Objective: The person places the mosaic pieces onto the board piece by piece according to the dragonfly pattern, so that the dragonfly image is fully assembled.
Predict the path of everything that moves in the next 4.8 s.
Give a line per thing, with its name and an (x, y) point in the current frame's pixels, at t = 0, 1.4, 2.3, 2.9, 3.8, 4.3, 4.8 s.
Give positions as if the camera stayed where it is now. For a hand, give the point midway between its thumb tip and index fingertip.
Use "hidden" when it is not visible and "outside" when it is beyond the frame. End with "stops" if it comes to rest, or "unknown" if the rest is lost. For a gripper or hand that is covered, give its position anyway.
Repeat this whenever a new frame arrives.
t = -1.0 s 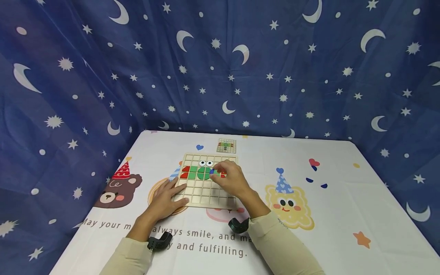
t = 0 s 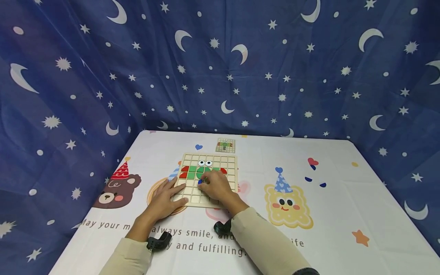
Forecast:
blue semicircle mosaic piece: (309, 180) (309, 180) (309, 180) (308, 179) (308, 178) (308, 164) (280, 160)
right hand: (199, 183) (218, 171) (301, 160) (308, 174) (306, 177) (305, 163) (278, 160)

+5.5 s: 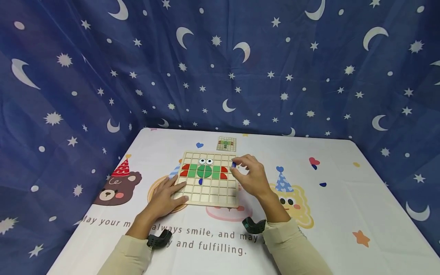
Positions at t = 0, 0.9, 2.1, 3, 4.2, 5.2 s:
blue semicircle mosaic piece: (234, 165) (207, 179) stops
right hand: (231, 165) (204, 178) (228, 167) (315, 161) (318, 184) (315, 183)

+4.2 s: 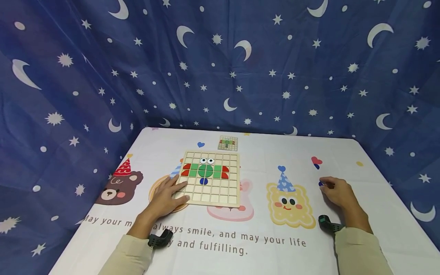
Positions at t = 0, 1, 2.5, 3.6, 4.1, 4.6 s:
blue semicircle mosaic piece: (321, 184) (319, 182) (216, 173) (200, 188) stops
right hand: (320, 184) (317, 183) (216, 174) (198, 187) (219, 174) (262, 163)

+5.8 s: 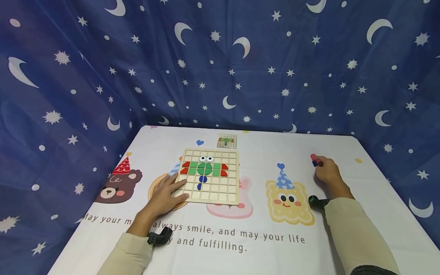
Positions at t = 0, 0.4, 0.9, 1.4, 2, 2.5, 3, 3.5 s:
blue semicircle mosaic piece: (315, 163) (314, 163) (312, 158) (299, 156) (249, 166) (217, 176) (206, 182) (203, 186)
right hand: (316, 162) (311, 163) (309, 156) (295, 156) (247, 167) (214, 176) (202, 182) (200, 186)

